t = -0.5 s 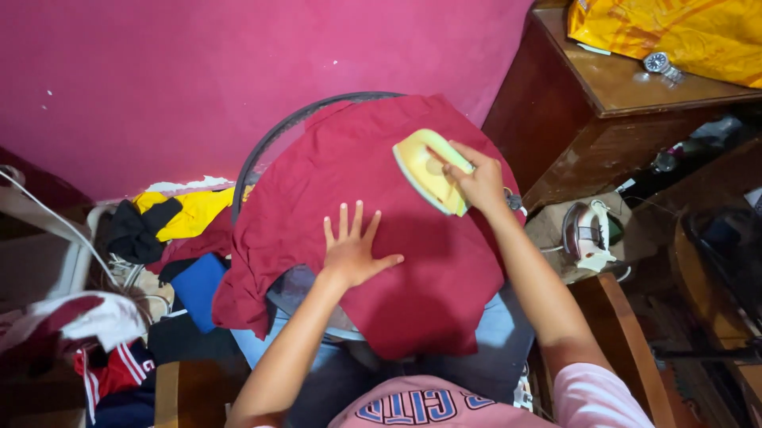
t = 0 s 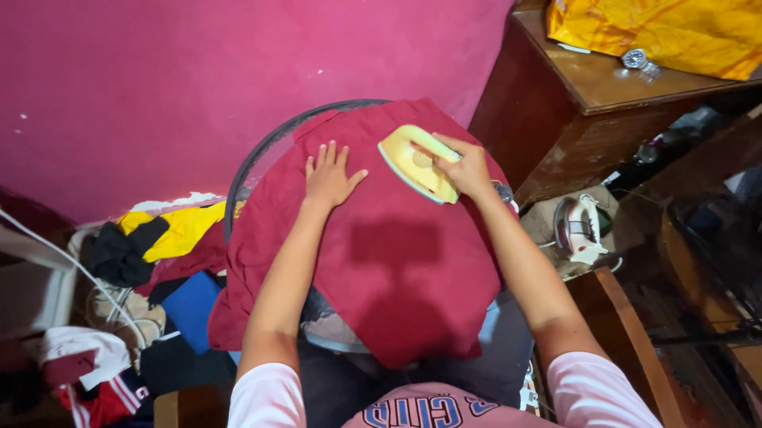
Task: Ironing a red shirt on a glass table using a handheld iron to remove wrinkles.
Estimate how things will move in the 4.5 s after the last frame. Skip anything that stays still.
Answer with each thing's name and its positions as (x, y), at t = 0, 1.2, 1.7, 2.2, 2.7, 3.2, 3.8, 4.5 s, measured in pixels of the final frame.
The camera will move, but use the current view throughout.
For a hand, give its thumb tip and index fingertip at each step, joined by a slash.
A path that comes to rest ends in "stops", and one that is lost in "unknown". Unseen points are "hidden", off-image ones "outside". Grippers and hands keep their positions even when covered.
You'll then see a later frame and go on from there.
yellow handheld iron: (418, 163) (393, 148) (386, 140) (372, 130) (414, 132) (410, 146) (433, 140) (431, 140)
right hand: (434, 159)/(433, 134) (407, 145)/(403, 119) (401, 139)/(397, 113) (386, 127)/(384, 103) (426, 130)/(426, 105) (426, 146)/(425, 119) (444, 134)/(451, 114) (442, 137)/(450, 117)

